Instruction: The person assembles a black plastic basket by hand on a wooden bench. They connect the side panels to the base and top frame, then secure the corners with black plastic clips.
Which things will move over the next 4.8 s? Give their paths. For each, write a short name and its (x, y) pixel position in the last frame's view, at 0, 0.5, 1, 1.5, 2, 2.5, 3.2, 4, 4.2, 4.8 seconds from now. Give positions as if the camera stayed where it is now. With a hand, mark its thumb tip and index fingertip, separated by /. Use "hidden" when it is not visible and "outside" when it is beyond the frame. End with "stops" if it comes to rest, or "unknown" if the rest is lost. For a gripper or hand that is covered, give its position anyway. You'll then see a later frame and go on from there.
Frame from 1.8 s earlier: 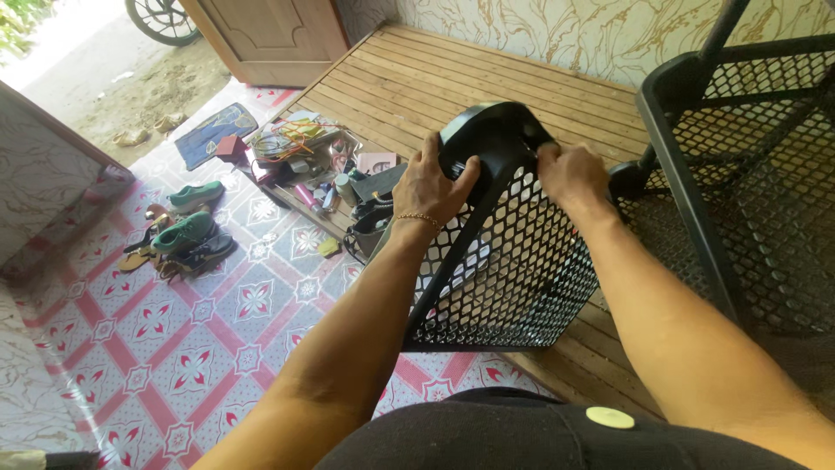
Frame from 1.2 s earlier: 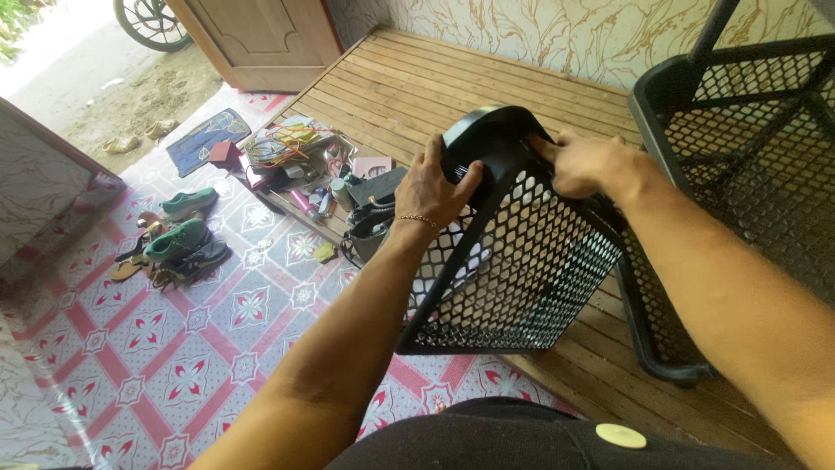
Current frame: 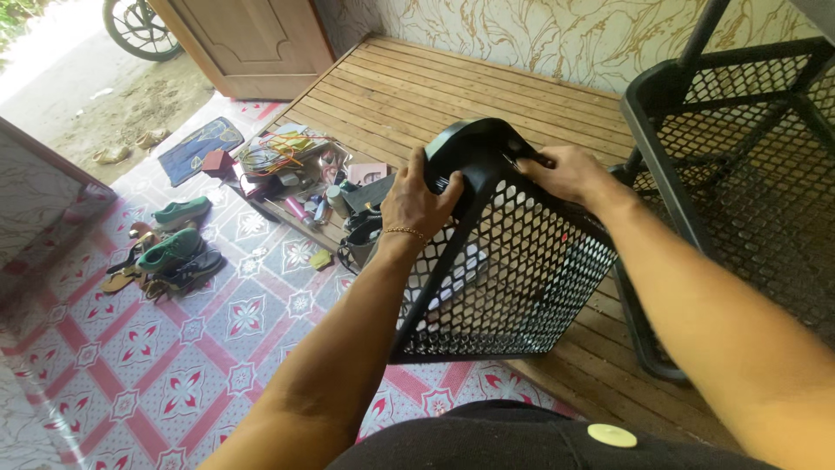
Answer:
black plastic mesh basket: (496, 255) (487, 254) (491, 257) (494, 253) (497, 253) (501, 252) (492, 254) (476, 256) stops
small dark cloth: (538, 159) (552, 161) (555, 146) (589, 167) (544, 148) (549, 138) (544, 155) hidden hidden (509, 174)
left hand: (460, 175)/(418, 146) (452, 175)/(410, 149) (483, 178)/(437, 147) (479, 169)/(434, 142) (478, 167)/(435, 139) (480, 175)/(439, 143) (466, 174)/(424, 149) (439, 180)/(400, 155) stops
right hand: (525, 165)/(535, 167) (538, 165)/(543, 157) (530, 140)/(542, 153) (579, 154)/(584, 164) (555, 129)/(553, 131) (535, 140)/(540, 138) (555, 156)/(549, 152) (492, 163)/(452, 186) (496, 142)/(478, 157) (505, 186)/(504, 192)

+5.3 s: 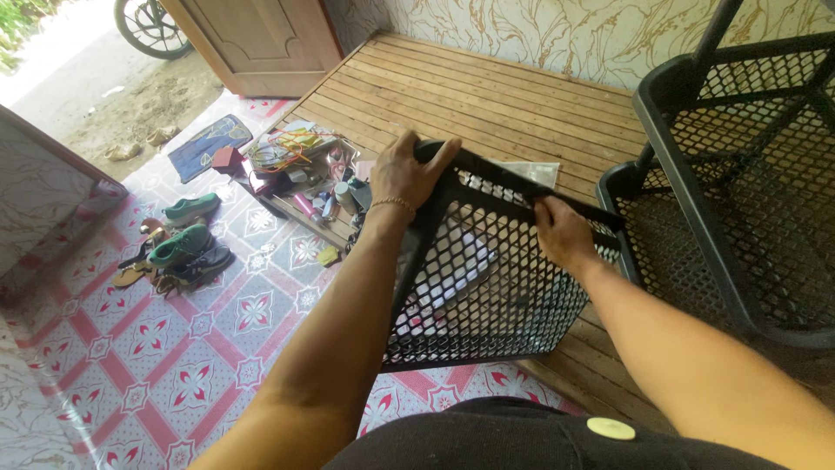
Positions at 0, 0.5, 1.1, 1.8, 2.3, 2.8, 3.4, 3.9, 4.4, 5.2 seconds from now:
black plastic mesh basket: (483, 265) (491, 260) (490, 257) (484, 260) (497, 251) (483, 254) (478, 255) (486, 255) (489, 252) (470, 256)
small dark cloth: (540, 197) (555, 189) hidden hidden (611, 203) (538, 173) (560, 202) (539, 192) (536, 196) (501, 188)
left hand: (462, 142)/(422, 158) (486, 138)/(444, 155) (500, 128)/(457, 153) (486, 138)/(451, 157) (494, 121)/(458, 140) (488, 127)/(452, 151) (461, 130)/(430, 156) (469, 132)/(439, 155) (469, 134)/(437, 157) (439, 141)/(416, 156)
right hand: (533, 200)/(533, 199) (534, 186)/(538, 190) (545, 159)/(559, 159) (540, 166)/(540, 175) (633, 183)/(632, 193) (550, 145)/(539, 152) (572, 173)/(561, 181) (533, 175)/(531, 199) (530, 198)/(532, 196) (490, 187)/(496, 208)

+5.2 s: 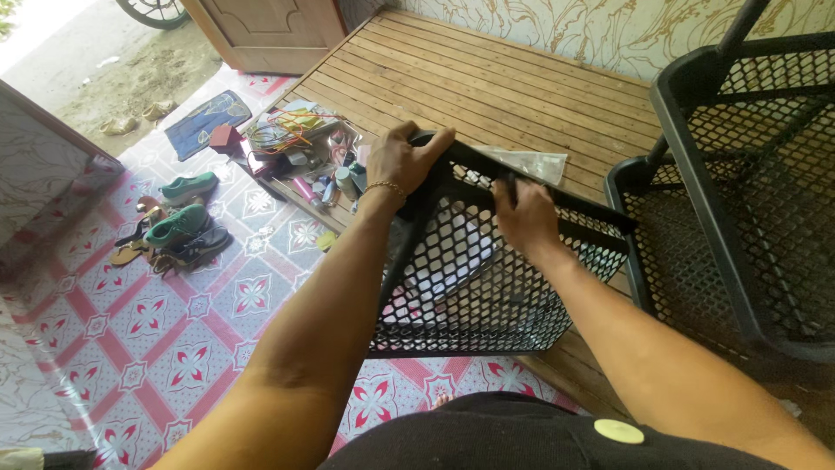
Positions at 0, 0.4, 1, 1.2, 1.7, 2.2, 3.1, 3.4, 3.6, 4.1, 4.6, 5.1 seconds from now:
black plastic mesh basket: (476, 258) (476, 261) (471, 269) (487, 271) (503, 291) (513, 303) (507, 308) (509, 306) (507, 305) (518, 315) (523, 313) (527, 331)
small dark cloth: (510, 187) (518, 219) (589, 204) (586, 162) (528, 152) (552, 169) (582, 189) (631, 153) (574, 177) (598, 195) (694, 183) (683, 193)
left hand: (449, 136)/(423, 151) (465, 177)/(425, 159) (469, 182)/(448, 184) (476, 160)/(453, 163) (479, 153)/(449, 147) (480, 173)/(456, 164) (470, 181)/(452, 170) (472, 177)/(451, 174) (476, 180)/(458, 171) (492, 185)/(474, 181) (487, 185)/(470, 177) (495, 199)/(476, 192)
right hand: (500, 186)/(504, 207) (519, 230)/(518, 210) (582, 213)/(587, 223) (570, 186)/(575, 193) (531, 152)/(530, 173) (535, 170)/(546, 194) (578, 189)/(590, 204) (622, 156)/(629, 163) (570, 184)/(578, 196) (599, 194)/(602, 203) (723, 150)/(702, 181) (613, 204)/(649, 209)

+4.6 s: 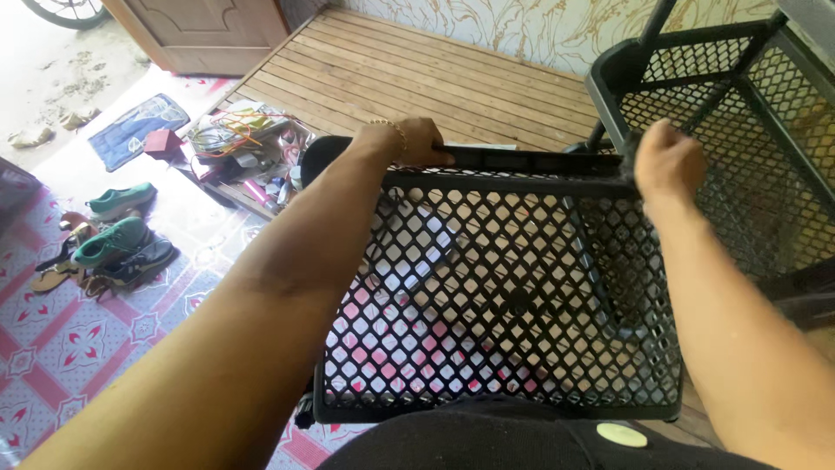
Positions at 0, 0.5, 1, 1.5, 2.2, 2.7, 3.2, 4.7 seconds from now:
black plastic mesh basket: (496, 285) (500, 303) (488, 303) (489, 302) (490, 302) (502, 302) (490, 300) (496, 228)
small dark cloth: (634, 154) (626, 164) (618, 174) (611, 183) (591, 180) (616, 194) (617, 181) (596, 91)
left hand: (454, 165)/(437, 160) (461, 179)/(443, 175) (443, 184)/(428, 179) (436, 183)/(419, 180) (440, 184)/(425, 183) (443, 186)/(424, 187) (439, 188)/(423, 187) (482, 146)/(475, 152)
right hand: (656, 123)/(641, 153) (568, 178)/(599, 182) (546, 184)/(557, 186) (612, 174)/(625, 180) (591, 160)/(598, 173) (610, 183)/(607, 177) (631, 185)/(624, 168) (531, 135)/(532, 124)

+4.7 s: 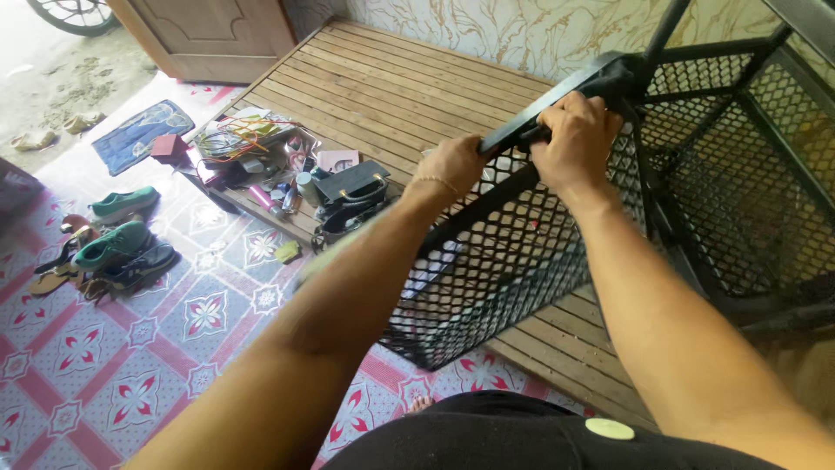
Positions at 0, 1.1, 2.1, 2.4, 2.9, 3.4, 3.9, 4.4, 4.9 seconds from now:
black plastic mesh basket: (502, 228) (423, 275) (443, 274) (423, 290) (416, 288) (433, 284) (470, 269) (494, 266) (498, 265)
small dark cloth: (603, 94) (537, 132) (626, 118) (579, 136) (608, 168) (645, 95) (629, 136) (574, 163) (606, 131)
left hand: (489, 148)/(481, 153) (464, 142)/(438, 153) (465, 150)/(450, 157) (462, 159)/(447, 159) (463, 163)/(446, 166) (462, 169)/(447, 176) (444, 184)/(432, 199) (471, 152)/(460, 164) (465, 135)/(455, 159)
right hand: (538, 137)/(539, 126) (498, 155)/(494, 143) (648, 108)/(635, 127) (566, 132)/(592, 141) (552, 163)/(581, 184) (635, 93)/(630, 104) (615, 152)/(613, 152) (570, 172)/(575, 163) (588, 134)/(604, 133)

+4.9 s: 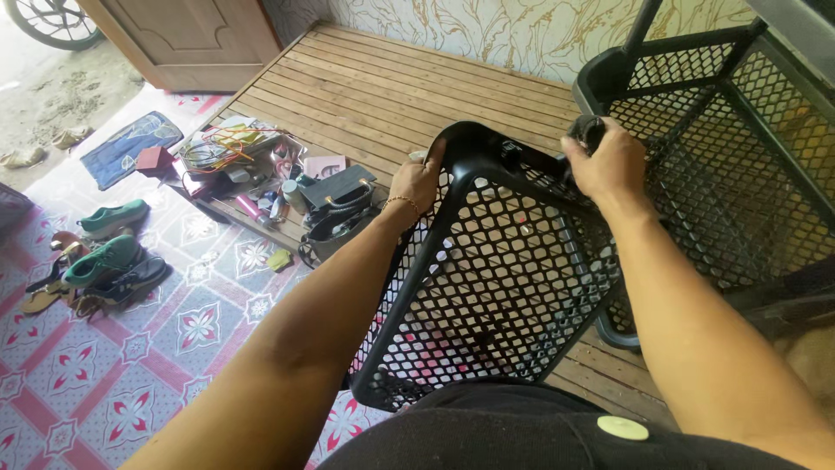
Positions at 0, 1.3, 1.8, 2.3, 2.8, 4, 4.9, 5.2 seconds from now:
black plastic mesh basket: (483, 274) (485, 297) (472, 303) (469, 285) (469, 278) (473, 270) (461, 263) (453, 282)
small dark cloth: (586, 136) (517, 201) (520, 214) (564, 204) (543, 193) (521, 176) (542, 149) (507, 201)
left hand: (443, 144)/(436, 167) (440, 188)/(434, 213) (451, 204)/(441, 225) (415, 172)/(411, 203) (413, 168)/(410, 202) (415, 162)/(414, 194) (396, 160)/(396, 185) (399, 186)/(398, 206)
right hand: (567, 139)/(584, 138) (537, 210)/(533, 207) (534, 221)/(525, 215) (561, 217)/(552, 186) (540, 200)/(542, 190) (531, 181)/(517, 165) (548, 178)/(537, 152) (516, 211)/(517, 198)

